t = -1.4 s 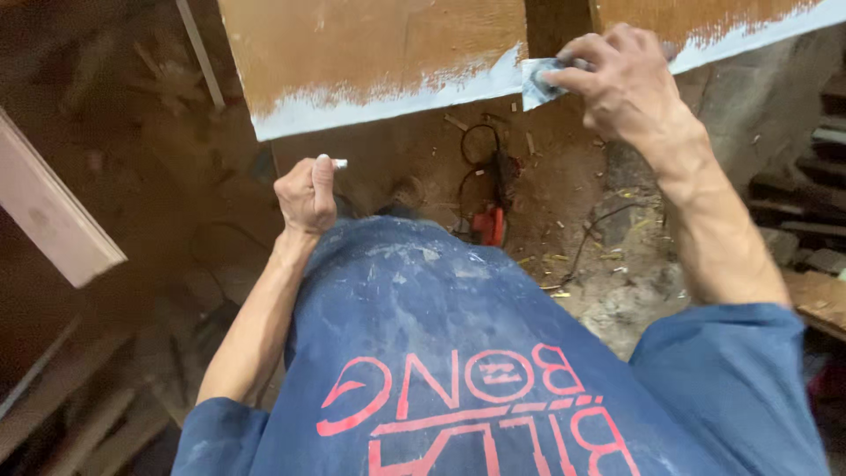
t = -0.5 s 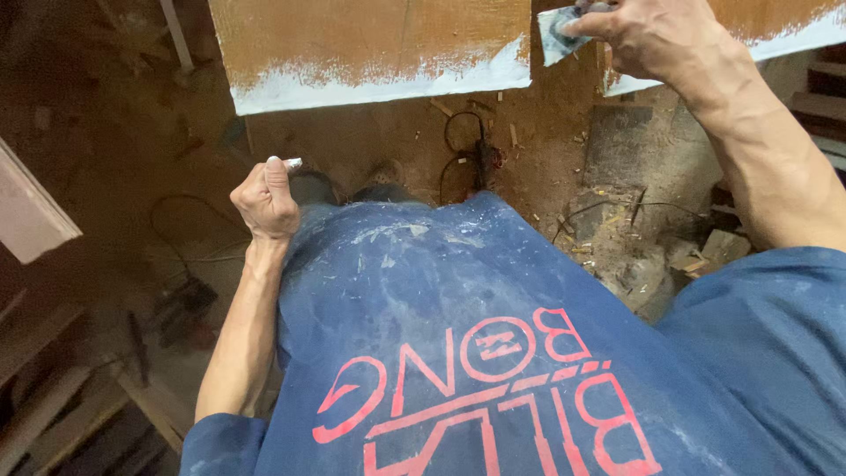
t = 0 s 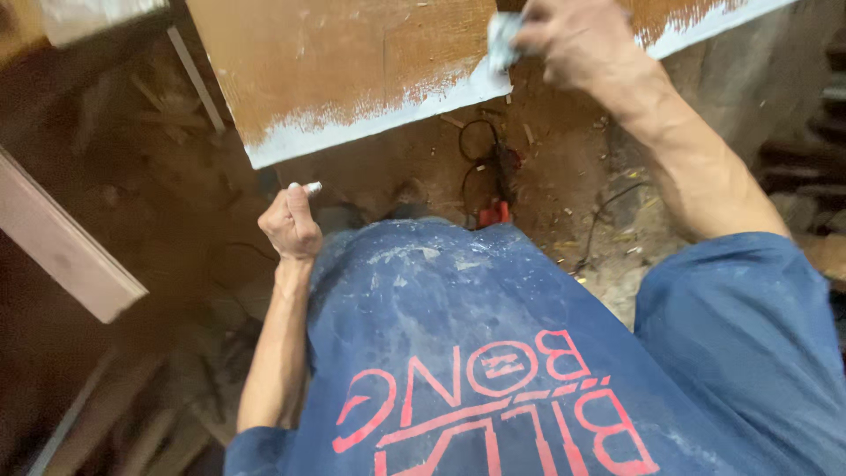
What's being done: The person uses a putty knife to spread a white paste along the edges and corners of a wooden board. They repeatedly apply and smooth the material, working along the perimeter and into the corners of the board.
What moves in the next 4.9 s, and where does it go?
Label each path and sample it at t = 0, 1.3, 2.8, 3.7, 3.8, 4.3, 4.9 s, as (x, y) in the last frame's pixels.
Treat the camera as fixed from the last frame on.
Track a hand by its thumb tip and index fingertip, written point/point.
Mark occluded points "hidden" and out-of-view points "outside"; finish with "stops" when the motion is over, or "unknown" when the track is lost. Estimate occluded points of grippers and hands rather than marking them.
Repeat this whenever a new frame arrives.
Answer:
putty knife with dark handle: (506, 38) (493, 84) outside (434, 12) (440, 67) (300, 137) (218, 121)
wooden board with dark holes and one white edge: (357, 63) (357, 63) outside outside outside outside outside
small paste-smeared metal scraper: (311, 189) (181, 25) hidden hidden hidden hidden hidden
left hand: (293, 186)/(309, 189) (188, 37)/(189, 21) outside unknown
right hand: (544, 54)/(512, 41) (497, 88)/(490, 92) outside outside (460, 22)/(451, 16) (295, 106)/(303, 119) (213, 92)/(225, 106)

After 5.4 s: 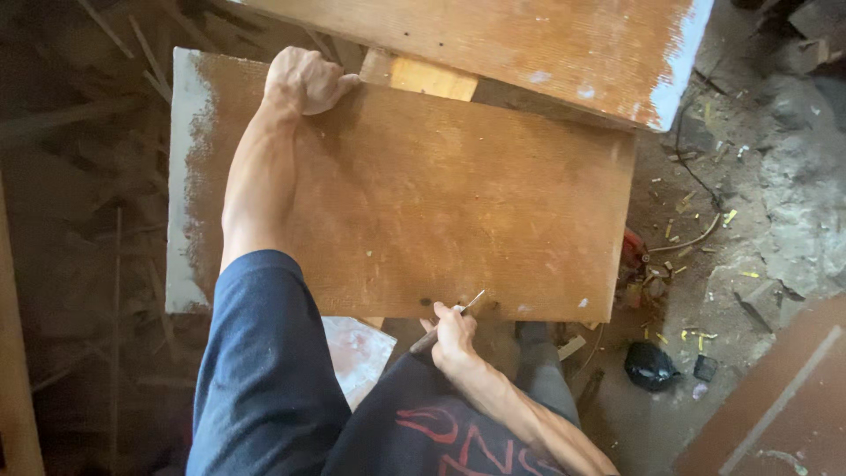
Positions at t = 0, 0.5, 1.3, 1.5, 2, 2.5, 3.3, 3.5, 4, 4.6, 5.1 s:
putty knife with dark handle: (457, 315) (471, 310) (612, 228) (720, 193) (706, 186) (694, 193) (666, 204) (681, 185) (732, 163) (823, 69) (762, 101)
wooden board with dark holes and one white edge: (403, 198) (447, 195) (494, 168) (497, 168) (487, 143) (486, 139) (516, 173) (503, 178) (469, 167) stops
small paste-smeared metal scraper: hidden (381, 71) (450, 130) (458, 122) hidden hidden (476, 245) (466, 258) (582, 187) (690, 82) (623, 84)
left hand: (359, 78)/(325, 92) (397, 99)/(373, 70) (489, 163)/(441, 126) (493, 161)/(448, 123) (523, 236)/(487, 238) (534, 244)/(536, 250) (486, 231)/(476, 240) (487, 244)/(469, 251) (597, 187)/(578, 185) (712, 83)/(690, 85) (645, 79)/(651, 84)
right hand: (438, 303)/(444, 302) (453, 302)/(461, 301) (584, 244)/(579, 246) (688, 188)/(697, 198) (679, 181)/(700, 197) (669, 190)/(685, 207) (637, 196)/(655, 210) (660, 195)/(671, 190) (728, 172)/(724, 166) (828, 85)/(812, 79) (771, 117)/(779, 89)

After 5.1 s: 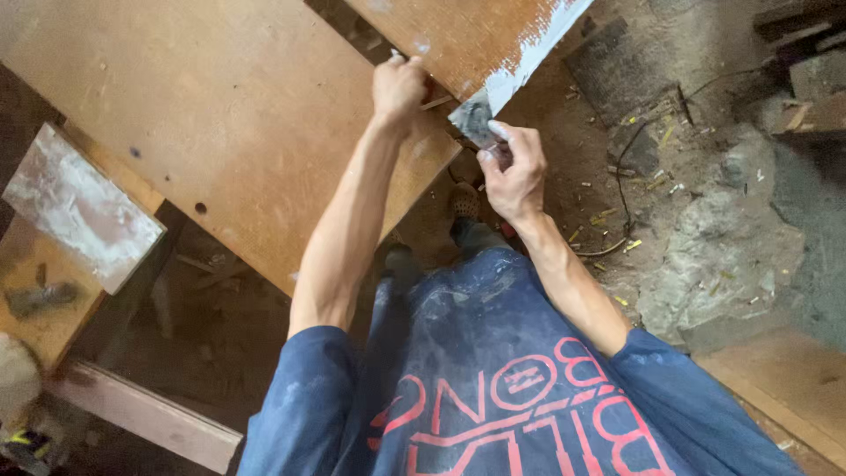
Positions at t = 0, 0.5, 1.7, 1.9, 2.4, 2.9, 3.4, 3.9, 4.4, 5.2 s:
putty knife with dark handle: (480, 128) (467, 97) (496, 118) (490, 118) (461, 109) (441, 100) (497, 127) (498, 128) (487, 121) (540, 84)
small paste-smeared metal scraper: (395, 54) hidden hidden hidden (391, 33) (383, 47) (390, 68) (394, 74) (394, 75) (373, 82)
left hand: (422, 58)/(428, 68) (427, 48)/(430, 62) (417, 35)/(424, 57) (417, 33)/(426, 52) (409, 35)/(416, 51) (399, 53)/(404, 66) (402, 80)/(398, 70) (403, 85)/(397, 75) (401, 87)/(394, 78) (390, 96)/(400, 86)
right hand: (485, 150)/(496, 122) (464, 123)/(481, 97) (491, 137)/(493, 132) (483, 131)/(482, 128) (450, 125)/(462, 111) (445, 121)/(439, 116) (491, 136)/(493, 124) (490, 141)/(488, 127) (479, 136)/(472, 124) (538, 101)/(540, 75)

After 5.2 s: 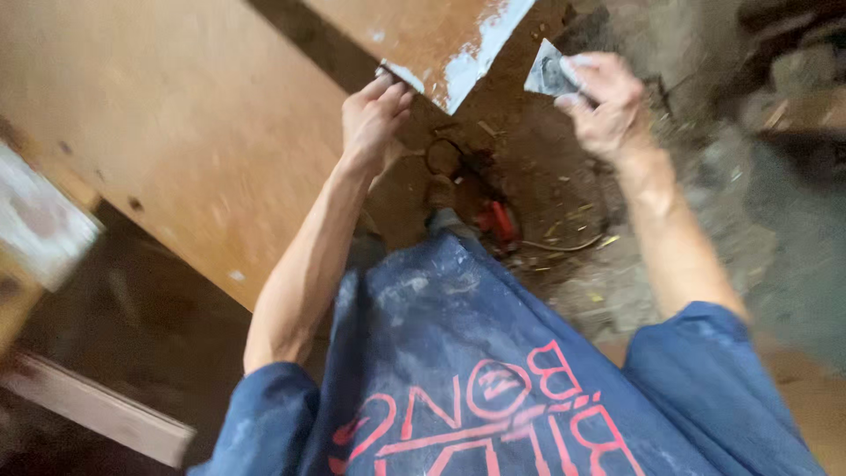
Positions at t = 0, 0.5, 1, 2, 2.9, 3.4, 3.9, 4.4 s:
putty knife with dark handle: (559, 77) (468, 71) (477, 56) hidden (468, 118) (464, 126) (437, 136) (500, 90)
small paste-smeared metal scraper: (382, 69) (373, 81) (380, 81) (369, 85) (379, 84) (382, 86) (386, 91) (374, 89)
left hand: (401, 84)/(410, 73) (389, 94)/(391, 75) (395, 98)/(396, 79) (388, 100)/(386, 80) (396, 107)/(392, 90) (397, 106)/(392, 91) stops
right hand: (556, 94)/(561, 67) (497, 53)/(458, 63) (506, 29)/(464, 50) unknown

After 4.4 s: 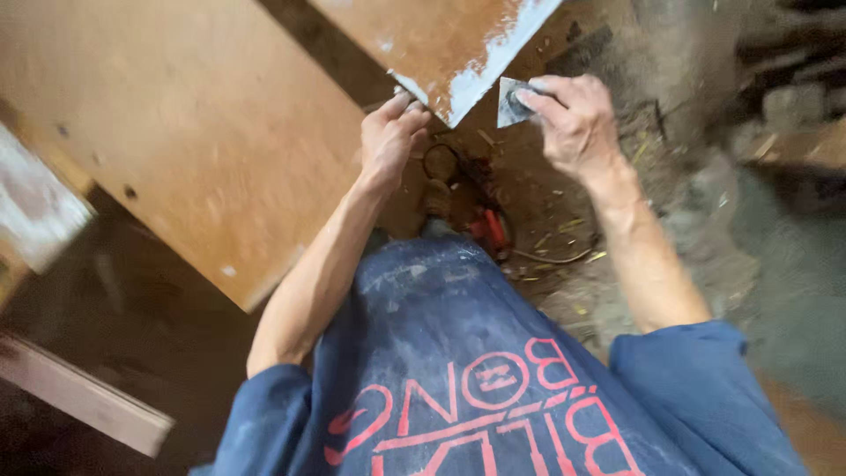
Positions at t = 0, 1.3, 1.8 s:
putty knife with dark handle: (522, 102) (540, 72) (454, 197)
small paste-smeared metal scraper: (400, 91) (397, 100) (388, 135)
left hand: (421, 113)/(423, 97) (411, 118)/(418, 110) (377, 116)/(387, 135)
right hand: (533, 110)/(520, 97) (537, 99)/(545, 66) (453, 204)/(452, 187)

